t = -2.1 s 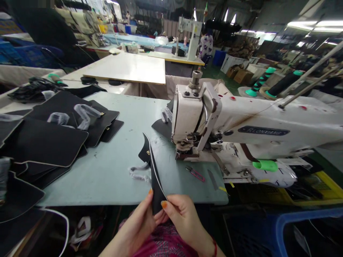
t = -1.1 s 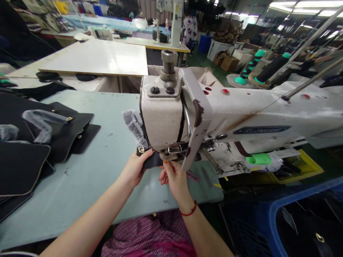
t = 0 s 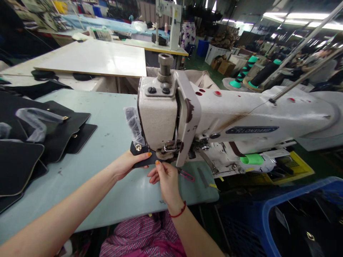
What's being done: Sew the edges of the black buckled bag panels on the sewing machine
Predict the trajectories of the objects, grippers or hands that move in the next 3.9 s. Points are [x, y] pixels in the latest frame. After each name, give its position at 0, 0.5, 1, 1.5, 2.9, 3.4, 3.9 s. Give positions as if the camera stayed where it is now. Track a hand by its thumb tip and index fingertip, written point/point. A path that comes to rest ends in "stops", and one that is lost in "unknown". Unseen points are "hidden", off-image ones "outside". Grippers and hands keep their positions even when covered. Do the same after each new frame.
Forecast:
black buckled bag panel with wrapped handle: [145, 151] [143, 149] [134, 136] [121, 163] [128, 174] stops
second black bag panel with wrapped handle: [139, 130] [139, 130] [139, 130] [139, 130] [124, 117] [60, 138] hidden
pink thread snips: [186, 175] [186, 175] [186, 175] [186, 175] [171, 186] [154, 162] [183, 175]
left hand: [151, 154]/[152, 153] [150, 152]/[151, 151] [149, 156]/[148, 154] [154, 168]/[151, 164] [130, 119]/[132, 118] [102, 127]/[105, 125] [134, 145]/[139, 138]
right hand: [159, 161]/[151, 173] [157, 158]/[147, 168] [157, 158]/[151, 172] [163, 159]/[165, 177] [169, 188]/[170, 183] [158, 168]/[158, 169] [185, 175]/[182, 169]

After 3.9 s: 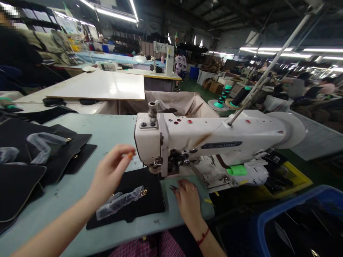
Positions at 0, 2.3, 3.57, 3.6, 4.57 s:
black buckled bag panel with wrapped handle: [128, 196] [112, 196] [107, 194] stops
pink thread snips: [176, 189] [184, 202] stops
left hand: [131, 162]/[135, 155] [132, 201]/[142, 192] [137, 186]/[141, 179] [137, 187]/[141, 179] [136, 184]/[139, 174]
right hand: [178, 189]/[176, 184] [158, 186]/[163, 200] [157, 181]/[159, 194] [157, 184]/[157, 196] [156, 195]/[152, 207]

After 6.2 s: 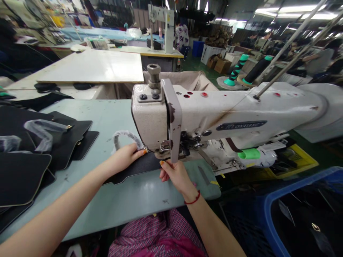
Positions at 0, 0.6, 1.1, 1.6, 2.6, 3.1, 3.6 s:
black buckled bag panel with wrapped handle: [131, 166] [130, 171] [126, 172] [125, 170] [133, 195] [132, 195] [133, 207]
left hand: [145, 150]/[140, 155] [155, 167]/[158, 175] [158, 164]/[155, 174] [158, 159]/[153, 172] [159, 159]/[166, 169] [151, 146]/[148, 141] [158, 155]/[158, 146]
right hand: [161, 161]/[161, 175] [161, 162]/[162, 172] [161, 164]/[165, 173] [166, 169]/[165, 175] [169, 173]/[167, 172] [155, 162]/[156, 173] [156, 163]/[161, 175]

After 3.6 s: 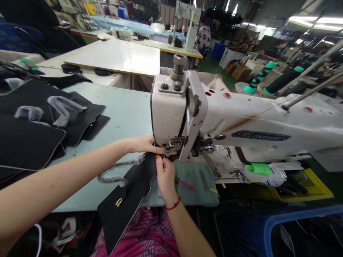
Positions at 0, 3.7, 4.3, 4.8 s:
black buckled bag panel with wrapped handle: [130, 196] [156, 208] [156, 196] [154, 183]
left hand: [162, 150]/[164, 141] [157, 174]/[157, 171] [159, 165]/[157, 160] [159, 154]/[157, 150]
right hand: [159, 158]/[162, 170] [168, 186]/[172, 199] [167, 174]/[171, 187] [167, 163]/[168, 173]

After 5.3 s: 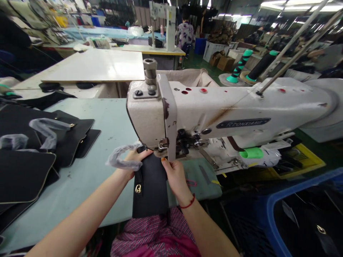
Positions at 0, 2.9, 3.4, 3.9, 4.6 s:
black buckled bag panel with wrapped handle: [151, 175] hidden hidden [145, 167] [151, 171]
right hand: [162, 159]/[164, 172] [157, 166]/[151, 171] unknown

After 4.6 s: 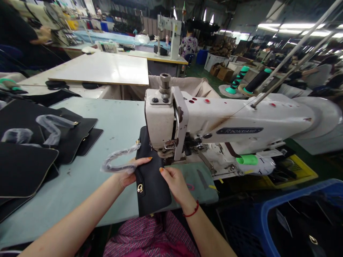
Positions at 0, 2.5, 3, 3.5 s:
black buckled bag panel with wrapped handle: [152, 171] [154, 169] [154, 163] [151, 158]
right hand: [160, 169]/[161, 181] [174, 158]/[176, 163] [170, 163]/[166, 168] [164, 169]/[158, 171]

